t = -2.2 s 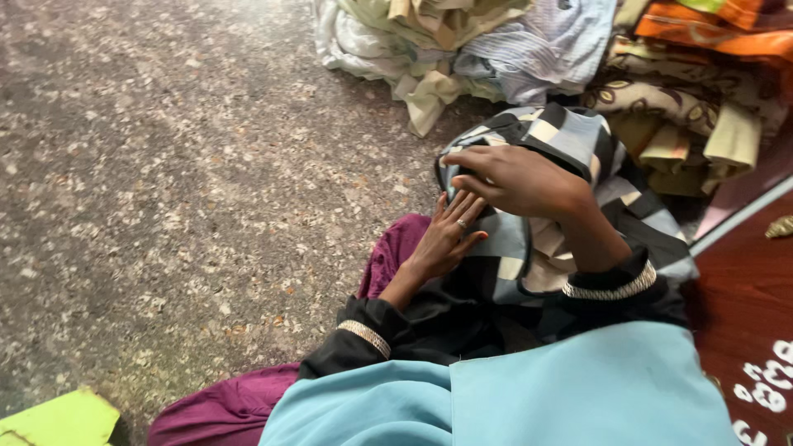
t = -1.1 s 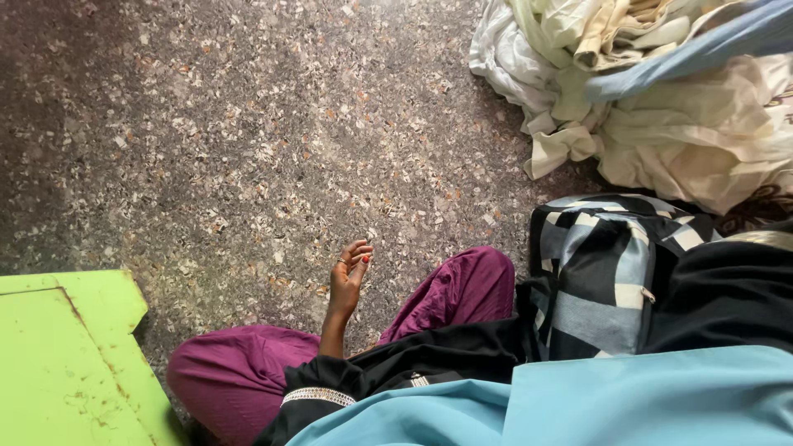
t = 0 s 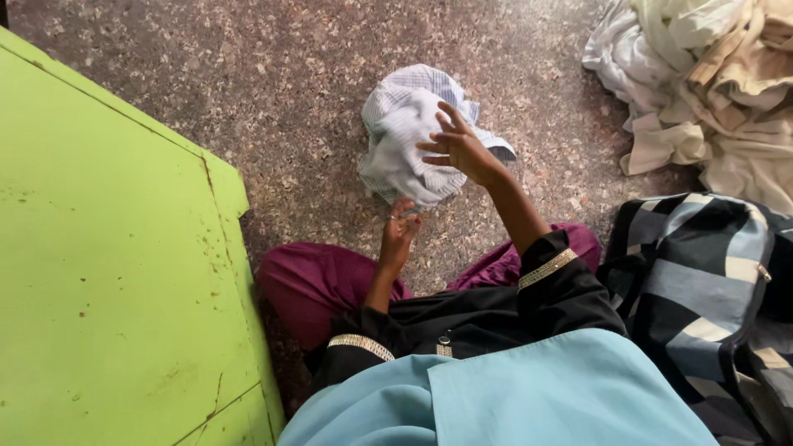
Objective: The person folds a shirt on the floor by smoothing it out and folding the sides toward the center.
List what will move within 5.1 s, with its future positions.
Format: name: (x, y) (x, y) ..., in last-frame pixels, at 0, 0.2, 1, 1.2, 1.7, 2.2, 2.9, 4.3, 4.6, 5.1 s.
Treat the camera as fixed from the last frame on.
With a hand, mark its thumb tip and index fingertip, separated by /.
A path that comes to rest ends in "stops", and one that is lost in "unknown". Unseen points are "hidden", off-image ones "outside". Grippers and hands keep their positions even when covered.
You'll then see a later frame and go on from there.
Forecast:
light blue checked shirt: (419, 134) (403, 132) (401, 146) (404, 156) (414, 145) (412, 97) (421, 107) stops
left hand: (418, 219)/(407, 199) (398, 207)/(383, 190) (393, 211)/(383, 204) (400, 228)/(382, 219) (389, 185)/(398, 183) (353, 122)/(354, 131) (371, 205)/(359, 177) (414, 190)/(405, 170) (363, 190)/(344, 174) (373, 187)/(356, 170)
right hand: (436, 135)/(440, 104) (438, 146)/(449, 118) (446, 183)/(447, 182) (448, 166)/(453, 169) (465, 159)/(455, 167) (474, 137)/(468, 138) (471, 202)/(496, 172) (418, 190)/(419, 168) (482, 172)/(497, 155) (483, 171)/(498, 152)

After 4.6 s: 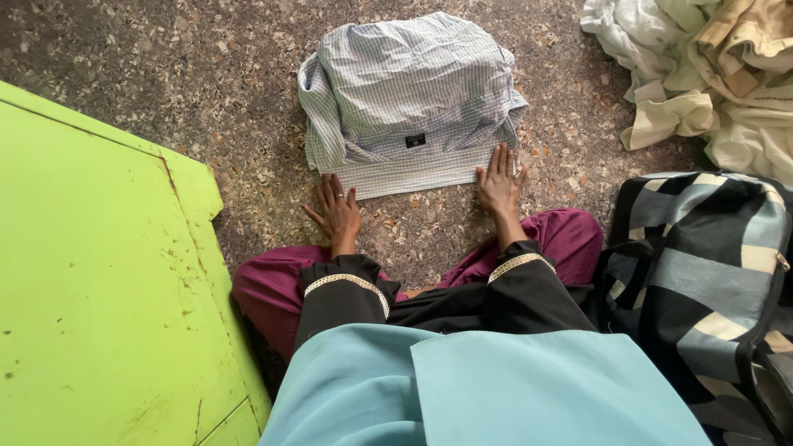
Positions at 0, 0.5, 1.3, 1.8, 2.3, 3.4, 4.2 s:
left hand: (352, 190)/(332, 174) (362, 187)/(344, 169) (389, 187)/(364, 162) (360, 187)/(335, 167) (359, 184)/(336, 165) (400, 186)/(388, 165) (368, 184)/(348, 166)
right hand: (478, 169)/(495, 150) (480, 168)/(495, 146) (461, 163)/(480, 139) (489, 162)/(505, 142) (485, 162)/(503, 141) (422, 185)/(424, 159) (479, 163)/(496, 140)

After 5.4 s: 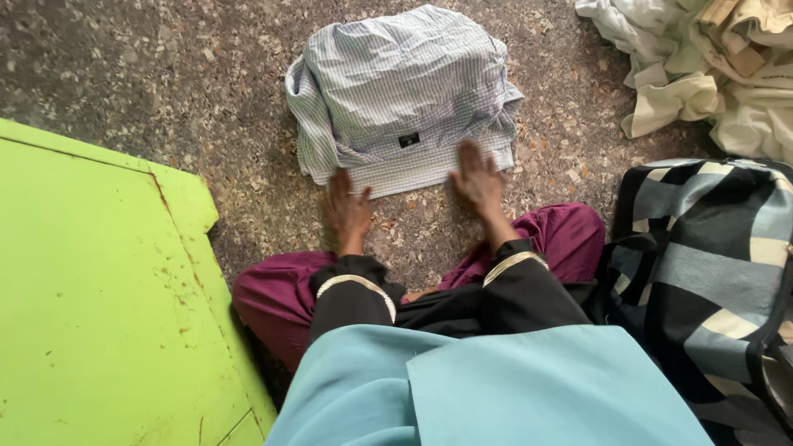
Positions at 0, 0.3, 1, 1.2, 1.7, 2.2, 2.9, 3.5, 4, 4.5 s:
light blue checked shirt: (403, 100) (403, 100) (403, 100) (395, 104) (395, 108) (396, 115) (394, 116) (403, 117) stops
left hand: (369, 186)/(342, 169) (362, 189)/(333, 169) (345, 193)/(314, 170) (343, 197)/(315, 170) (326, 201)/(312, 178) (323, 196)/(313, 189) (321, 197)/(301, 191) (336, 205)/(306, 193) (369, 199)/(341, 181) (378, 198)/(360, 180)
right hand: (449, 171)/(461, 142) (466, 161)/(489, 134) (486, 156)/(505, 134) (486, 158)/(491, 140) (501, 153)/(502, 138) (499, 151)/(504, 151) (503, 149)/(503, 147) (508, 175)/(501, 159) (442, 192)/(451, 173) (430, 192)/(447, 159)

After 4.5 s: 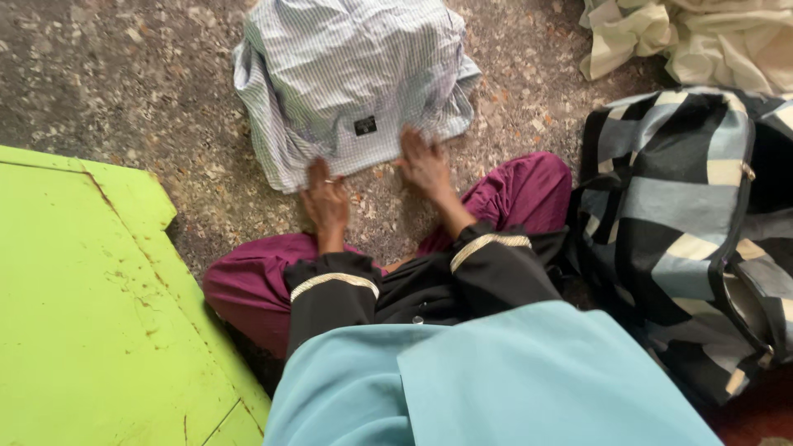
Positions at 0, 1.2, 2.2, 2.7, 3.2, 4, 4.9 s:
left hand: (339, 173)/(320, 157) (328, 171)/(305, 157) (368, 185)/(350, 160) (357, 188)/(332, 164) (341, 192)/(311, 168) (361, 184)/(337, 164) (348, 189)/(320, 166)
right hand: (390, 160)/(403, 124) (412, 150)/(420, 119) (363, 191)/(360, 163) (376, 173)/(376, 143) (411, 152)/(422, 122) (395, 179)/(395, 145) (412, 157)/(420, 130)

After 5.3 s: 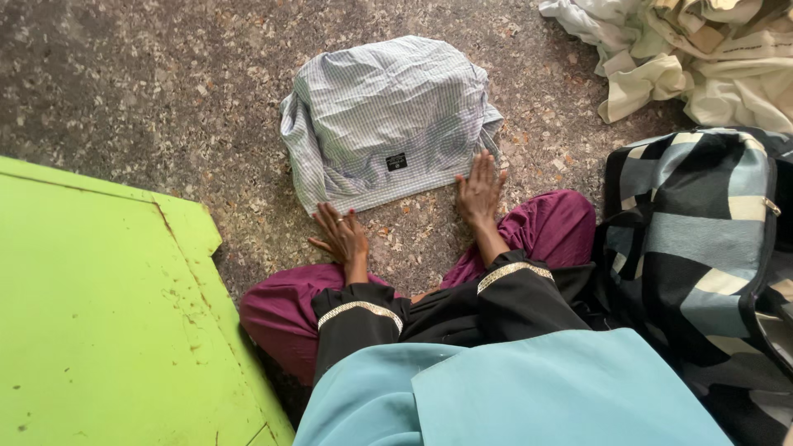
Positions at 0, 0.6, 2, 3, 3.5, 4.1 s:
left hand: (351, 209)/(322, 200) (353, 209)/(327, 196) (398, 218)/(379, 194) (366, 207)/(337, 190) (321, 205)/(292, 195) (321, 210)/(284, 216)
right hand: (459, 174)/(478, 154) (453, 177)/(466, 161) (413, 208)/(420, 173) (425, 188)/(439, 157) (459, 166)/(483, 145) (471, 162)/(502, 150)

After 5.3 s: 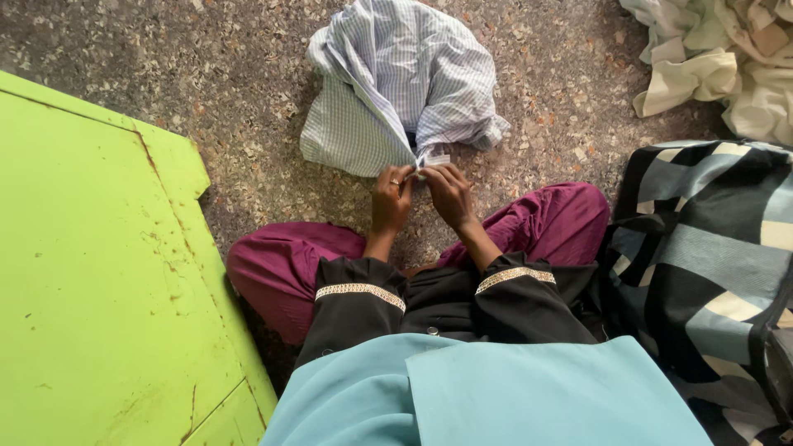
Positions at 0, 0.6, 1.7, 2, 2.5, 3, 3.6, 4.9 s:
light blue checked shirt: (403, 89) (405, 104) (406, 112) (407, 111) (406, 113) (403, 115) stops
left hand: (412, 178)/(410, 170) (408, 191)/(408, 183) (410, 198)/(408, 194) (405, 197)/(404, 193) (407, 196)/(405, 190) (411, 201)/(410, 184) (400, 194)/(402, 183) (386, 200)/(398, 183)
right hand: (427, 176)/(423, 168) (424, 189)/(422, 185) (419, 195)/(419, 187) (414, 200)/(416, 189) (418, 195)/(421, 188) (417, 196)/(419, 189) (415, 197)/(419, 181) (409, 212)/(428, 171)

